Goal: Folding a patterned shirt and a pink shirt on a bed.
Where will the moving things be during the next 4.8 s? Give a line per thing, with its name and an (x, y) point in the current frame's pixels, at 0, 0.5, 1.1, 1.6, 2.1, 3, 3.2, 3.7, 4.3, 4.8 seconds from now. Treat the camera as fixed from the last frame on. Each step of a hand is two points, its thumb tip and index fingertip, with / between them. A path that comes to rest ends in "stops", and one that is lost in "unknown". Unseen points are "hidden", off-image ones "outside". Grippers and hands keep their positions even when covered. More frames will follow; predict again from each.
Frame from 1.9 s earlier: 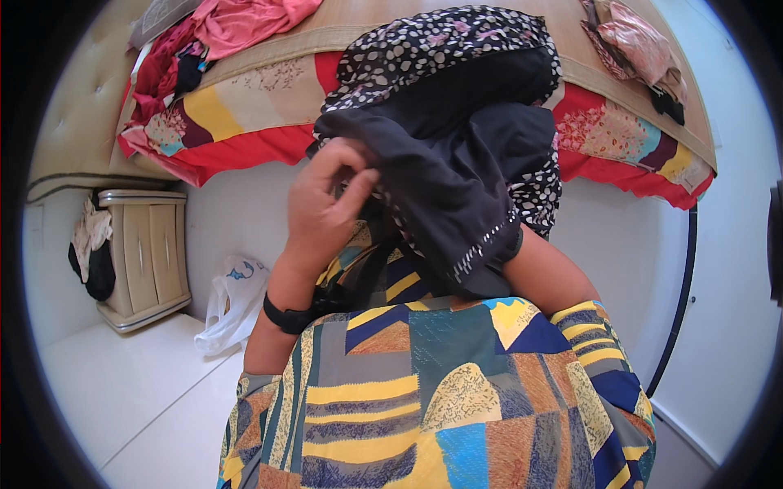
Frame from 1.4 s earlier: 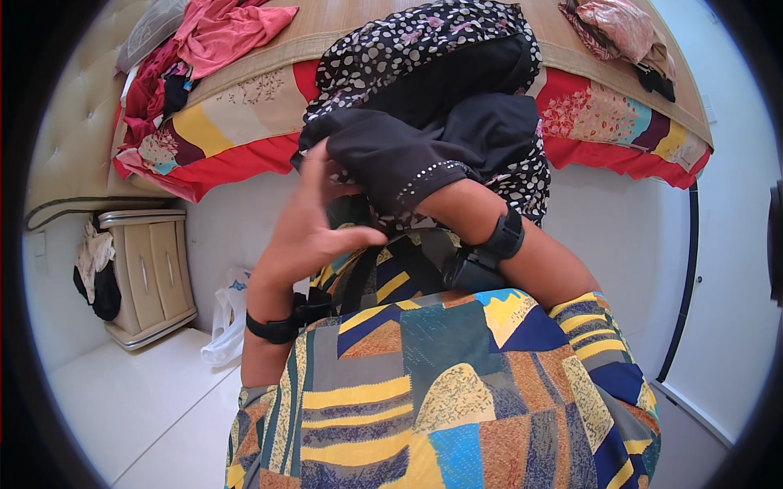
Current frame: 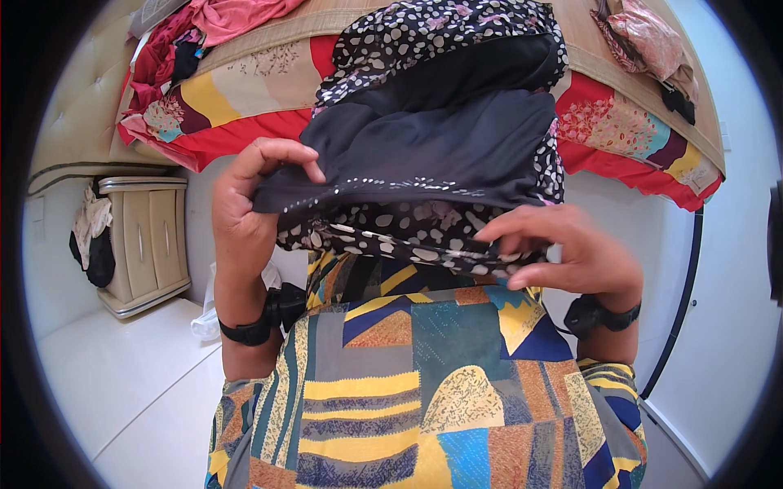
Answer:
black floral patterned shirt: (428, 134) (433, 126) (450, 154) (435, 125) (429, 129) outside outside outside (417, 45) (426, 63)
left hand: (296, 178)/(308, 155) (321, 199)/(329, 170) (350, 320)/(363, 247) (272, 176)/(274, 155) (294, 254)/(285, 214) outside unknown
right hand: (510, 288)/(488, 237) (524, 193)/(519, 171) (607, 253)/(628, 209) (606, 219)/(602, 204) (616, 240)/(619, 198) (680, 33)/outside unknown

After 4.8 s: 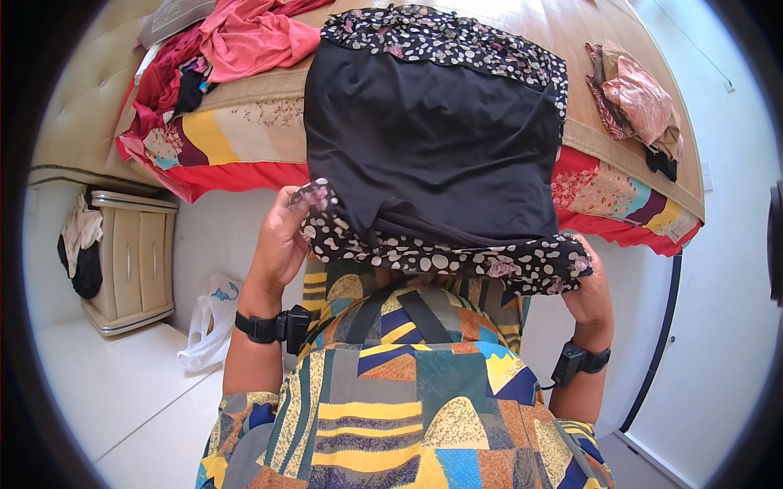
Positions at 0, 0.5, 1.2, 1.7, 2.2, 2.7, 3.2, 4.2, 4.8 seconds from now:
black floral patterned shirt: (434, 147) (452, 81) (437, 75) (439, 72) (429, 75) (430, 79) (368, 47) (365, 97) (407, 234)
left hand: (304, 197)/(310, 189) (283, 65)/(306, 56) (337, 112)/(301, 95) (335, 106)/(325, 104) (320, 119)/(323, 109) (322, 126)/(307, 103) (306, 113)/(321, 97) (328, 149)/(328, 125) (293, 278)/(317, 171)
right hand: (570, 257)/(563, 235) (611, 106)/(590, 86) (539, 140)/(567, 133) (531, 129)/(563, 126) (535, 134)/(563, 133) (564, 140)/(567, 130) (362, 111)/(356, 89) (455, 135)/(450, 138) (567, 231)/(529, 173)

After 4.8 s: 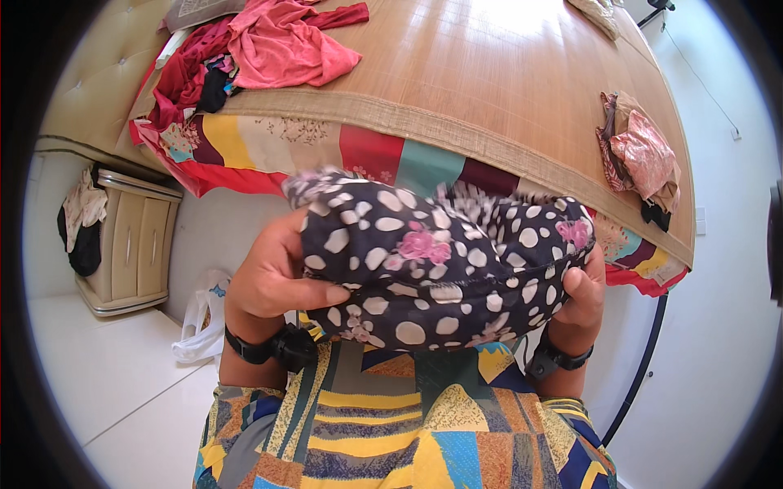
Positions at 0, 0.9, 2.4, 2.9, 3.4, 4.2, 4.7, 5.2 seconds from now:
black floral patterned shirt: (440, 263) (443, 148) (468, 97) (485, 100) (466, 99) (456, 100) (585, 66) (671, 171)
left hand: (343, 292)/(368, 201) (370, 202)/(375, 178) (378, 164)/(384, 157) (374, 155)/(379, 139) (374, 152)/(381, 142) (380, 148)/(381, 128) (378, 149)/(385, 133) (374, 149)/(382, 135)
right hand: (567, 271)/(542, 218) (484, 212)/(479, 204) (441, 159)/(452, 106) (445, 158)/(456, 121) (484, 122)/(522, 115) (459, 119)/(458, 110) (596, 76)/(596, 62) (650, 209)/(650, 208)

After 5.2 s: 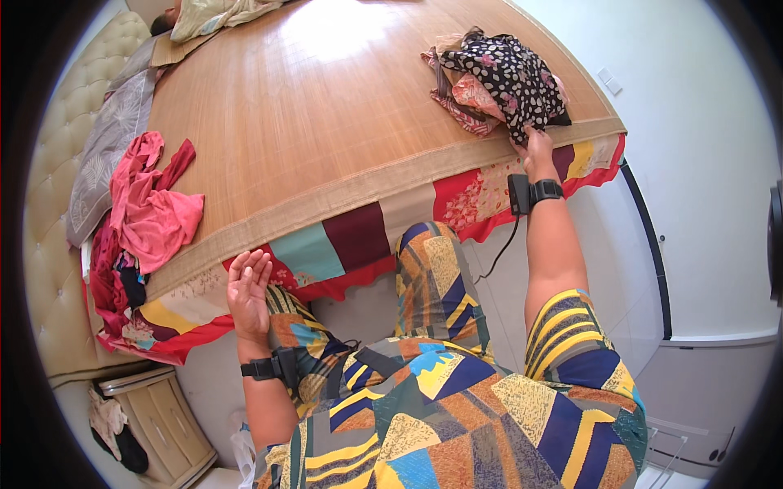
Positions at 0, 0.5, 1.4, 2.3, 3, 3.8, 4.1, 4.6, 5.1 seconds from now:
black floral patterned shirt: (510, 79) (505, 83) (507, 53) (476, 76) stops
pink shirt: (152, 210) (152, 210) (152, 210) (152, 210) (155, 216) (192, 274) (203, 271) (201, 263) (211, 258)
left hand: (247, 269)/(247, 253) (247, 271)/(247, 255) (250, 269)/(251, 256) (233, 262)/(228, 245) (187, 242)/(169, 229) (307, 315)/(305, 311) (323, 329)/(321, 323) (328, 322)/(326, 310) (318, 318)/(316, 310)
right hand: (524, 125)/(524, 124) (521, 117)/(522, 119) (534, 74)/(527, 69) (416, 249)/(414, 239) (415, 247)/(415, 239) (414, 244)/(413, 238) (382, 239)/(378, 228) (250, 270)/(224, 243) (254, 237)/(259, 238)

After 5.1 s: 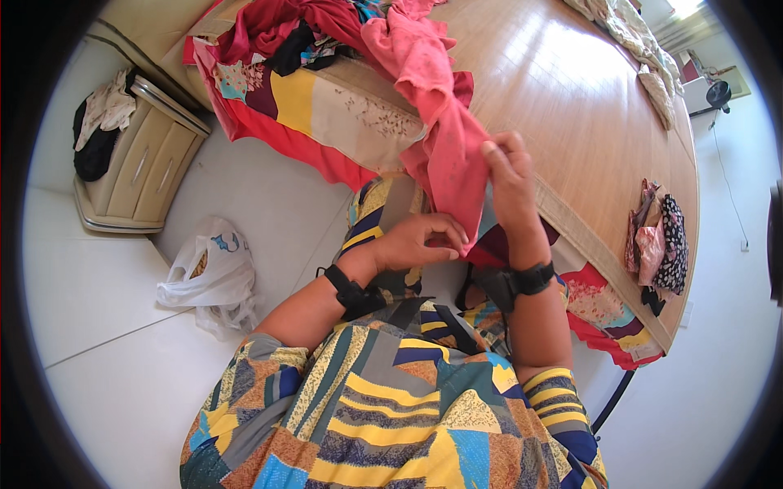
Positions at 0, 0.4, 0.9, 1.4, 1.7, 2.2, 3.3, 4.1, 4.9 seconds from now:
pink shirt: (440, 122) (491, 190) (452, 189) (473, 231) (503, 249) (508, 237) (493, 294) (502, 298) (436, 235)
left hand: (454, 259)/(459, 251) (446, 219)/(444, 180) (432, 215)/(439, 185) (450, 290)/(453, 280) (449, 270)/(451, 257) (352, 167)/(384, 142) (420, 329)/(452, 295) (496, 342)/(525, 271) (436, 197)/(432, 150)
right hand: (482, 153)/(483, 158) (596, 236)/(572, 224) (466, 268)/(459, 266) (521, 229)/(488, 210) (565, 253)/(551, 226) (610, 290)/(614, 261) (515, 311)/(514, 281) (486, 316)/(502, 298) (490, 299)/(490, 283)

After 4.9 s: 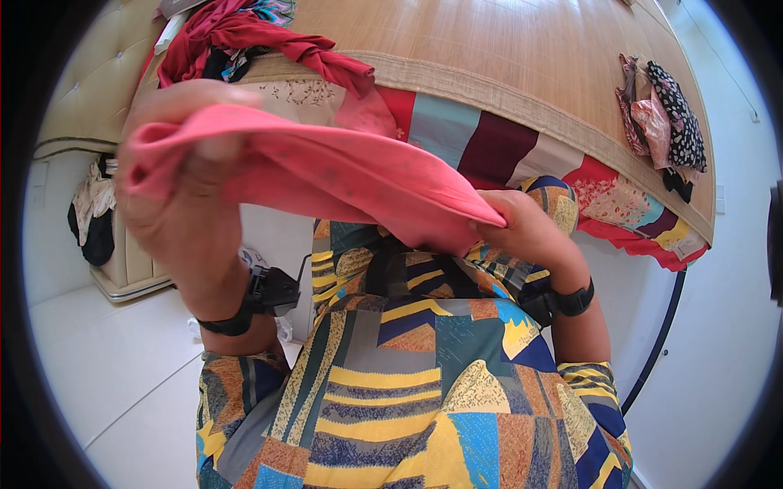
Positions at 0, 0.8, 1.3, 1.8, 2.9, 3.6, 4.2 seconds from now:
pink shirt: (336, 171) (395, 141) (476, 17) outside (447, 140) (449, 148) (449, 148)
left hand: (216, 134)/(215, 100) (171, 105)/(171, 93) unknown
right hand: (474, 225)/(469, 209) (618, 176)/(615, 171) unknown

